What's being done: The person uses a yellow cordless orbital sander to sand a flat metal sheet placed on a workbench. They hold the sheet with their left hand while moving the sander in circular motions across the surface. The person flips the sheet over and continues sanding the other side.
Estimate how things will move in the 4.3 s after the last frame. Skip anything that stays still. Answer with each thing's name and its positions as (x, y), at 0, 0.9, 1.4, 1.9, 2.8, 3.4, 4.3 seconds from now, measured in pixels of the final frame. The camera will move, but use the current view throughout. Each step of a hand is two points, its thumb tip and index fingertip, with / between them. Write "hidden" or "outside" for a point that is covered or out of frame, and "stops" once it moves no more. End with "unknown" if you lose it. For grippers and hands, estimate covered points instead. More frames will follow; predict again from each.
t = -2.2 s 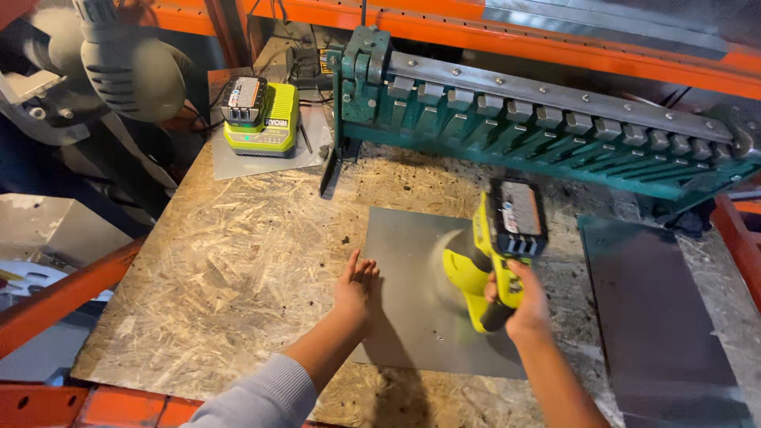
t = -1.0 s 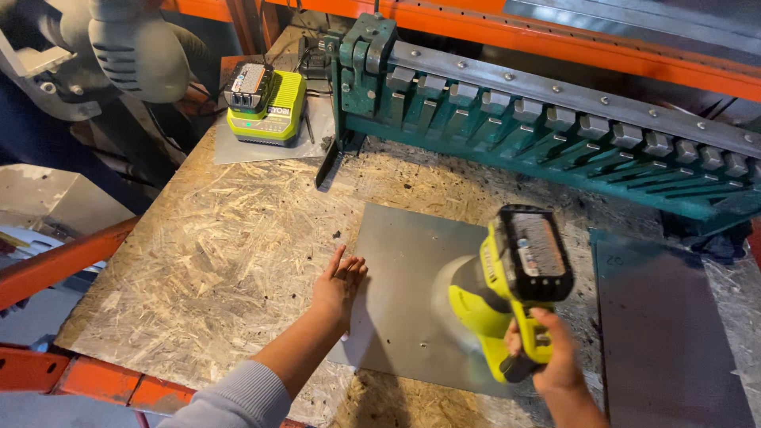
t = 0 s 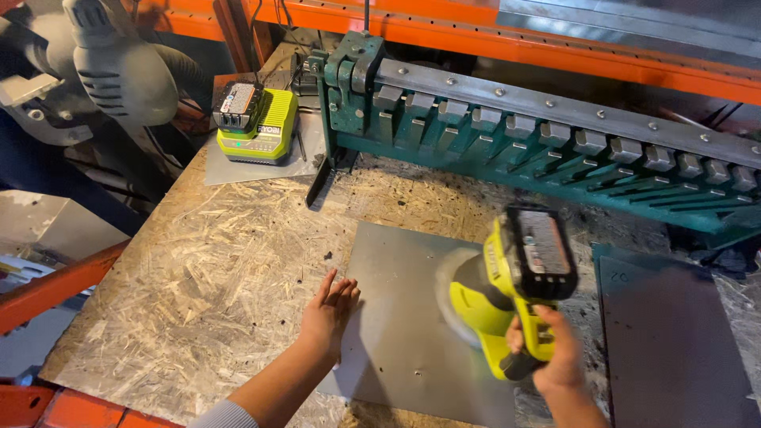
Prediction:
yellow cordless orbital sander: (511, 291) (509, 296) (499, 274) (531, 315) (524, 365) (501, 366) (455, 386)
left hand: (335, 367)/(360, 292) (336, 367)/(359, 294) (335, 365)/(359, 293) (338, 368)/(359, 293) (344, 327)/(361, 296) (341, 345)/(358, 294) (342, 308)/(361, 292)
right hand: (541, 308)/(519, 320) (539, 315)/(516, 328) (524, 290)/(509, 300) (560, 340)/(531, 353) (557, 404)/(527, 416) (535, 413)/(505, 424) outside

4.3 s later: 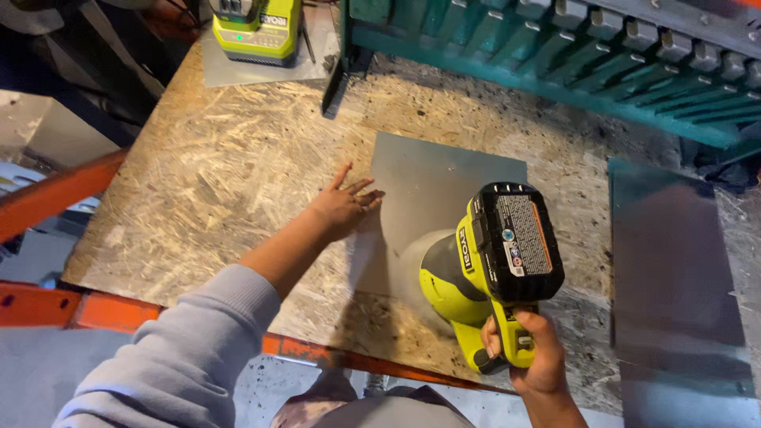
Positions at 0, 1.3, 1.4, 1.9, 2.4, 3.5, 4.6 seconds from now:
yellow cordless orbital sander: (487, 273) (456, 210) (449, 204) (417, 165) (410, 128) (523, 175) (515, 198)
square grey metal sheet: (440, 224) (432, 212) (436, 213) (438, 213) (440, 215) (447, 220) (421, 210)
left hand: (363, 216)/(381, 201) (372, 328)/(391, 288) (389, 332)/(398, 286) (386, 329)/(396, 283) (389, 315)/(397, 285) (383, 311)/(398, 286) (365, 215)/(368, 158)
right hand: (524, 316)/(492, 331) (485, 240)/(458, 255) (477, 232)/(450, 248) (440, 190)/(417, 209) (429, 146)/(411, 161) (548, 189)/(527, 198) (537, 215)/(505, 227)

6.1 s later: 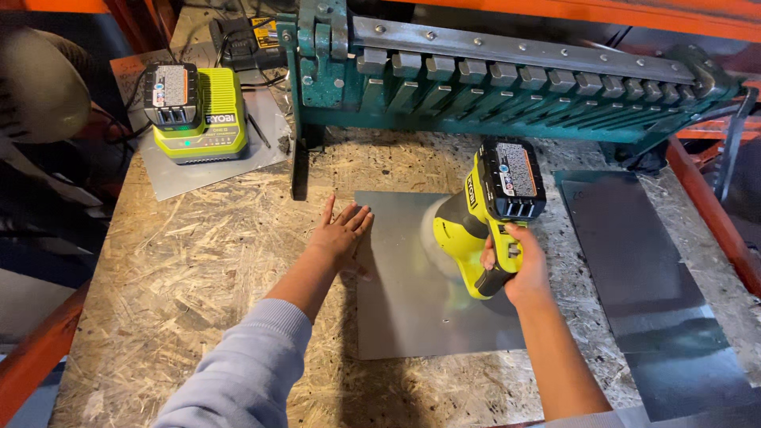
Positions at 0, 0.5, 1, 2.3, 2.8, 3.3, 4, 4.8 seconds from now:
yellow cordless orbital sander: (487, 216) (501, 221) (501, 217) (513, 230) (532, 241) (525, 255) (527, 272) (468, 263)
right hand: (510, 227)/(488, 243) (522, 230)/(500, 244) (522, 228)/(500, 243) (535, 241)/(512, 256) (557, 252)/(530, 265) (549, 271)/(523, 285) (554, 296)/(532, 307) (492, 289)/(468, 305)

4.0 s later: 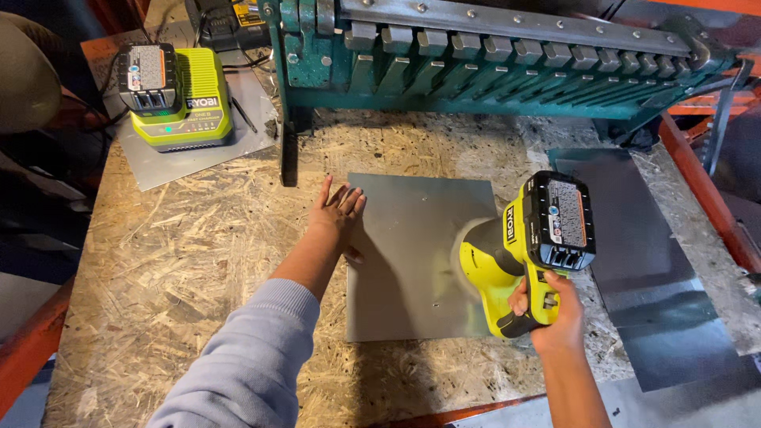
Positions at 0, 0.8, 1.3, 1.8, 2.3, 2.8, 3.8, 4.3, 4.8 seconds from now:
yellow cordless orbital sander: (523, 251) (464, 244) (433, 247) (435, 273) (433, 277) (426, 285) (495, 279) (545, 280) (533, 278)
left hand: (362, 265)/(364, 199) (357, 255)/(363, 197) (355, 248)/(364, 197) (364, 255)/(365, 197) (365, 258)/(365, 196) stops
right hand: (551, 274)/(529, 285) (489, 269)/(466, 286) (460, 281)/(443, 295) (457, 317)/(439, 326) (459, 320)/(440, 338) (460, 328)/(441, 335) (523, 314)/(504, 329) (575, 310)/(550, 322) (566, 310)/(539, 323)

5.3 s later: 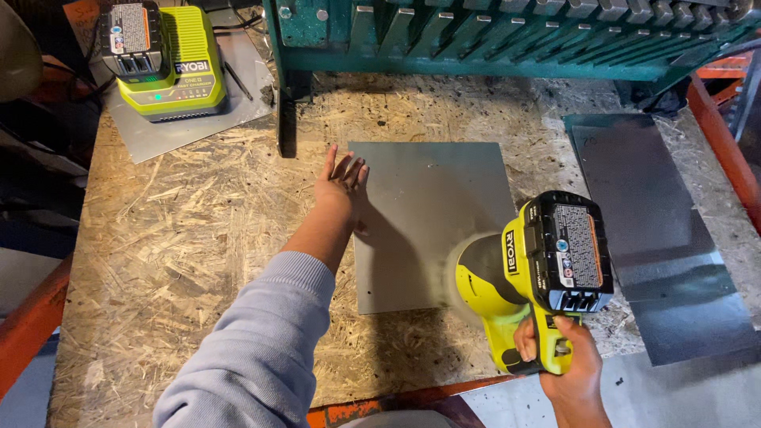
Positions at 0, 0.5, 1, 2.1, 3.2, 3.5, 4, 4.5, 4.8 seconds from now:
yellow cordless orbital sander: (530, 278) (499, 280) (433, 279) (514, 196) (466, 144) (472, 139) (444, 152) (463, 171) (468, 186)
left hand: (369, 237)/(366, 170) (370, 237)/(367, 170) (370, 235)/(368, 170) (346, 206)/(363, 173) (363, 201)/(370, 168) (364, 199)/(371, 165) (360, 199)/(373, 167) (361, 194)/(371, 168) (372, 232)/(364, 171)
right hand: (562, 320)/(530, 335) (529, 325)/(503, 342) (462, 330)/(443, 324) (542, 218)/(523, 232) (482, 155)/(464, 178) (488, 151)/(466, 174) (460, 162)/(442, 187) (484, 185)/(464, 211) (494, 207)/(475, 228)

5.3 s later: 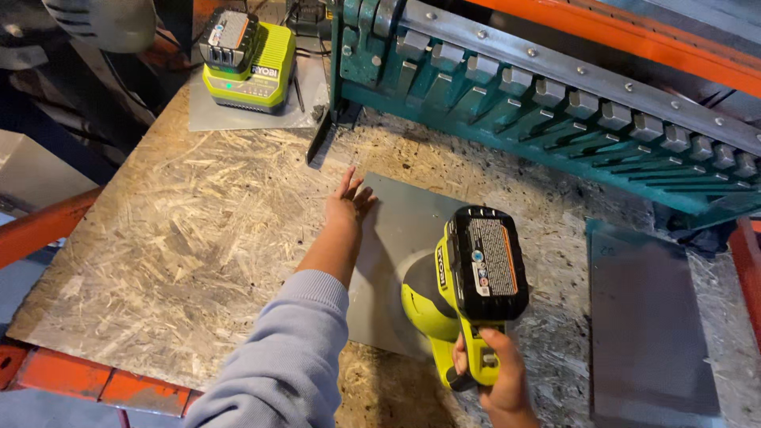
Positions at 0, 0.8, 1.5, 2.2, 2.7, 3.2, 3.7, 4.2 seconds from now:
yellow cordless orbital sander: (465, 292) (526, 292) (535, 249) (523, 228) (523, 256) (554, 312) (543, 311) (536, 315)
square grey metal sheet: (422, 270) (426, 270) (428, 270) (426, 272) (414, 282) (391, 288) (398, 282) (406, 280)
left hand: (355, 233)/(374, 202) (354, 257)/(373, 201) (360, 224)/(376, 200) (359, 226)/(376, 200) (361, 221)/(391, 201) (424, 233)/(460, 212) (404, 345)/(376, 265) (400, 339)/(380, 260)
right hand: (489, 331)/(460, 348) (550, 322)/(523, 332) (555, 268)/(525, 278) (539, 243)/(515, 252) (545, 277)/(521, 285) (579, 345)/(547, 357) (573, 345)/(540, 356) (565, 348)/(535, 359)

